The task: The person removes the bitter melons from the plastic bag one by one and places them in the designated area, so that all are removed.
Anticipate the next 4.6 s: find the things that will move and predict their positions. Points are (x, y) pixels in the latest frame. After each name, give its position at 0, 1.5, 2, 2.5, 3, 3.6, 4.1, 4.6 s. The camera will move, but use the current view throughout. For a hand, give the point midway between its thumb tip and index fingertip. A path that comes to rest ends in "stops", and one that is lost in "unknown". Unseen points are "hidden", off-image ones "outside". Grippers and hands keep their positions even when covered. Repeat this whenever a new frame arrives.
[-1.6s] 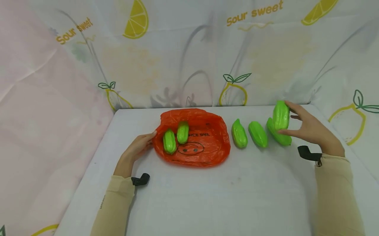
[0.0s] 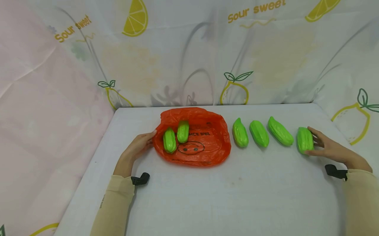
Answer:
right hand: (305, 139) (279, 120) (230, 121) (182, 135) (164, 139) (166, 141) (168, 140) (173, 138)

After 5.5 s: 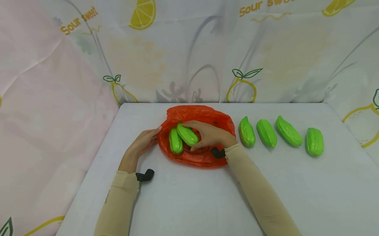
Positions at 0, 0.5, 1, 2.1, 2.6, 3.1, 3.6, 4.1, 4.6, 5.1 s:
green bitter melon: (188, 135) (188, 132) (204, 129) (276, 169) (274, 169) (274, 169) (271, 169) stops
right hand: (182, 138) (183, 136) (200, 133) (271, 171) (269, 172) (270, 172) (268, 165) (246, 149) (186, 137) (174, 137)

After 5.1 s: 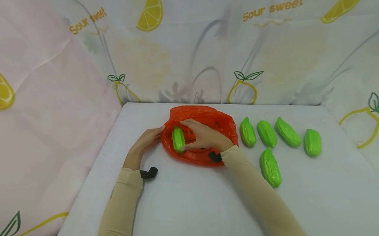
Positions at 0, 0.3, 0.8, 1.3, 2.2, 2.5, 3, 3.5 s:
green bitter melon: (178, 140) (178, 140) (179, 141) (185, 138) (205, 126) (233, 122) (287, 150) (296, 173)
right hand: (177, 136) (172, 137) (173, 142) (179, 139) (201, 128) (232, 125) (287, 153) (294, 174)

